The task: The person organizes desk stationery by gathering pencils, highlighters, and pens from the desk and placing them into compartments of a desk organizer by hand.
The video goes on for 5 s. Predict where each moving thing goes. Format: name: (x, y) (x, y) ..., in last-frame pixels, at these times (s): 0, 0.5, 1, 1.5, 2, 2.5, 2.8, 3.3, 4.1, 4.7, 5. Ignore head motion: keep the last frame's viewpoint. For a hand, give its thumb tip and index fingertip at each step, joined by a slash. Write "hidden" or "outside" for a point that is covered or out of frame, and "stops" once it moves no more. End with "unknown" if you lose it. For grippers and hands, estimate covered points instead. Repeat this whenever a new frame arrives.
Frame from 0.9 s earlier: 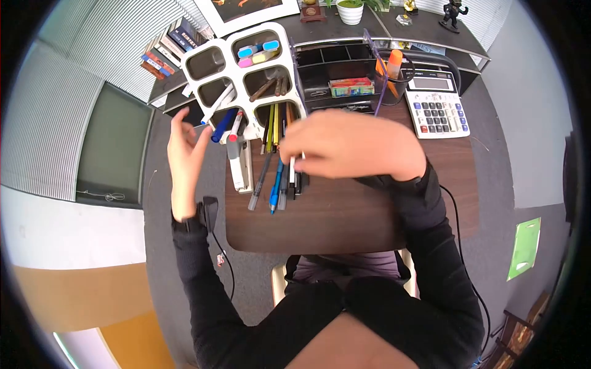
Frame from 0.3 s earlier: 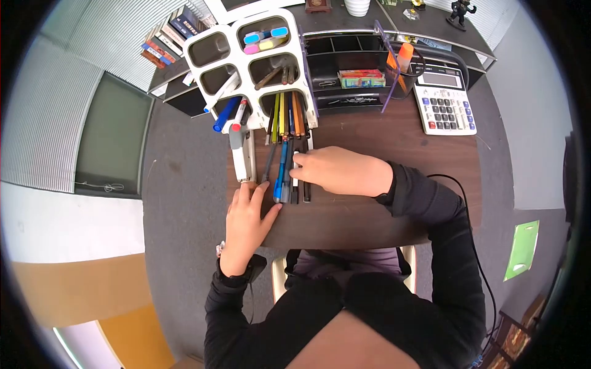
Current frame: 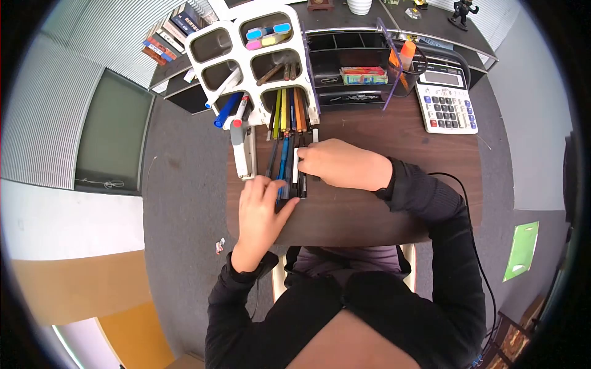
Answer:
white pens with black caps: (295, 169) (287, 172) (296, 166) (186, 73) (215, 52) stops
black pen: (303, 181) (332, 157) (332, 157) (332, 157) (332, 157) (311, 182) (294, 180) (280, 104) (200, 52) stops
blue pen: (284, 163) (284, 163) (284, 163) (284, 163) (284, 163) (284, 163) (284, 163) (278, 168) (223, 189) (223, 168) (209, 148)
gray pen with clear cap: (272, 161) (272, 161) (272, 161) (272, 161) (272, 161) (272, 161) (268, 169) (258, 174) (237, 184) (218, 153) (220, 138)
gray pen with clear cap: (290, 165) (290, 165) (290, 165) (290, 165) (290, 165) (290, 165) (287, 169) (282, 175) (248, 186) (225, 152) (230, 142)
left hand: (293, 201)/(283, 184) (283, 209)/(281, 203) (284, 212)/(288, 212) (187, 103)/(189, 99) (185, 55)/(172, 53) (262, 205)/(246, 195) (279, 197)/(263, 183) (277, 192)/(264, 186) (250, 206)/(250, 203) (255, 175)/(254, 157) (241, 165)/(249, 154)
right hand: (316, 169)/(310, 169) (295, 200)/(291, 194) (297, 208)/(291, 203) (300, 194)/(267, 180) (347, 148)/(344, 140) (314, 176)/(315, 175) (307, 176)/(298, 169) (292, 110)/(285, 96) (203, 47)/(200, 37) (233, 163)/(251, 150) (230, 150)/(236, 147)

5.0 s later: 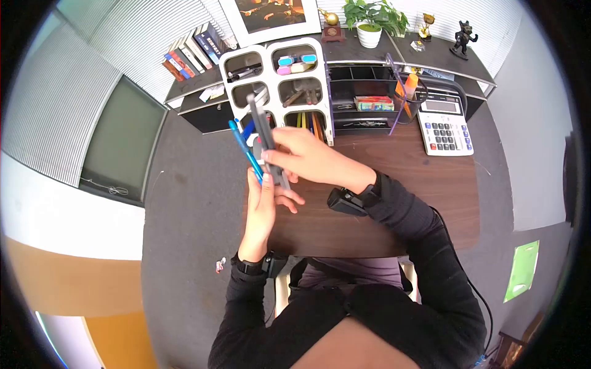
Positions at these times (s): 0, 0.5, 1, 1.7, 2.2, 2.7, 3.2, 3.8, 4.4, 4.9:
blue pen: (247, 151) (210, 82) (246, 62) (250, 56) (237, 58) (220, 115) (251, 102) (251, 102) (251, 102) hidden
gray pen with clear cap: (264, 140) (317, 78) (342, 60) (352, 60) (342, 64) (317, 65) (293, 94) (219, 124) (223, 112) hidden
gray pen with clear cap: (273, 144) (325, 79) (354, 61) (369, 64) (360, 66) (345, 74) (328, 94) (289, 117) (254, 96) hidden
left hand: (269, 172)/(275, 165) (205, 101)/(204, 92) (239, 73)/(230, 71) (250, 67)/(237, 67) (235, 68)/(236, 65) (213, 124)/(216, 113) (237, 123)/(237, 100) (213, 122)/(226, 122) (226, 116)/(231, 104) (240, 126)/(222, 95)
right hand: (263, 156)/(267, 155) (316, 81)/(305, 93) (343, 70)/(327, 80) (354, 72)/(334, 79) (346, 77)/(329, 84) (337, 88)/(317, 89) (317, 110)/(311, 104) (300, 125)/(290, 123) (263, 88)/(258, 87) (239, 98)/(228, 88)

